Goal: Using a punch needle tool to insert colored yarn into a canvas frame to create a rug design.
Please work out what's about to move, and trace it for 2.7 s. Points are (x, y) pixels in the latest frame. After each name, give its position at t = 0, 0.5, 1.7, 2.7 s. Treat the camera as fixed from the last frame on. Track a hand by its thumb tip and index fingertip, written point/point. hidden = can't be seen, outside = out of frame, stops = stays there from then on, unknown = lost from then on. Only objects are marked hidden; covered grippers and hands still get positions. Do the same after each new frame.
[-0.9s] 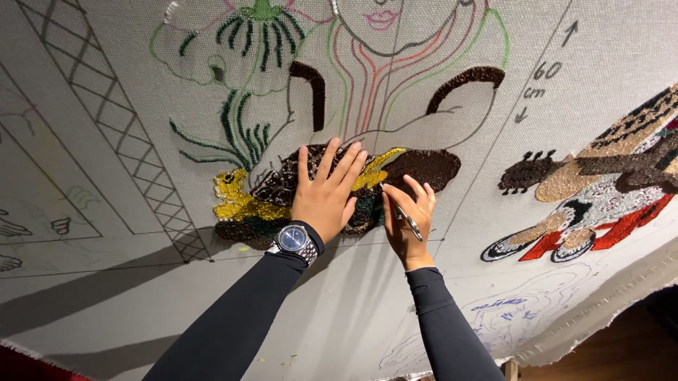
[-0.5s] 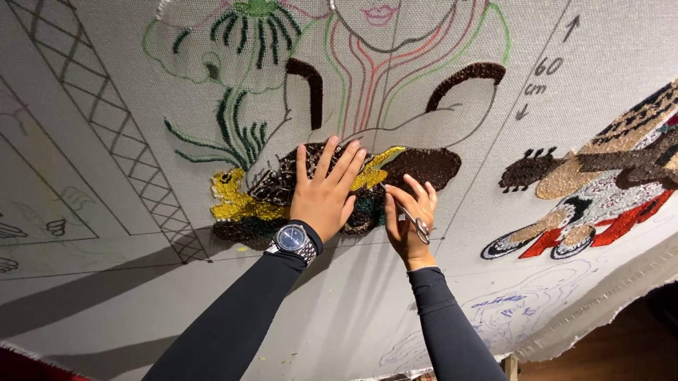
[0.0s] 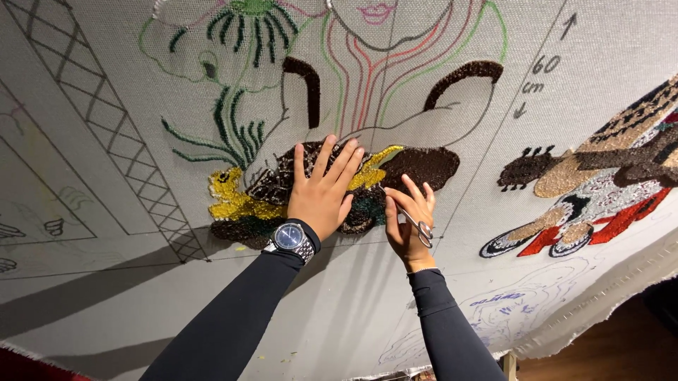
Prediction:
small silver scissors: (414, 224) (418, 231) (407, 208) (335, 217)
left hand: (351, 196)/(360, 149) (351, 203)/(363, 154) (280, 257)/(268, 242) (307, 242)/(281, 205)
right hand: (389, 198)/(388, 189) (394, 208)/(393, 201) (382, 199)/(383, 192) (306, 200)/(307, 192)

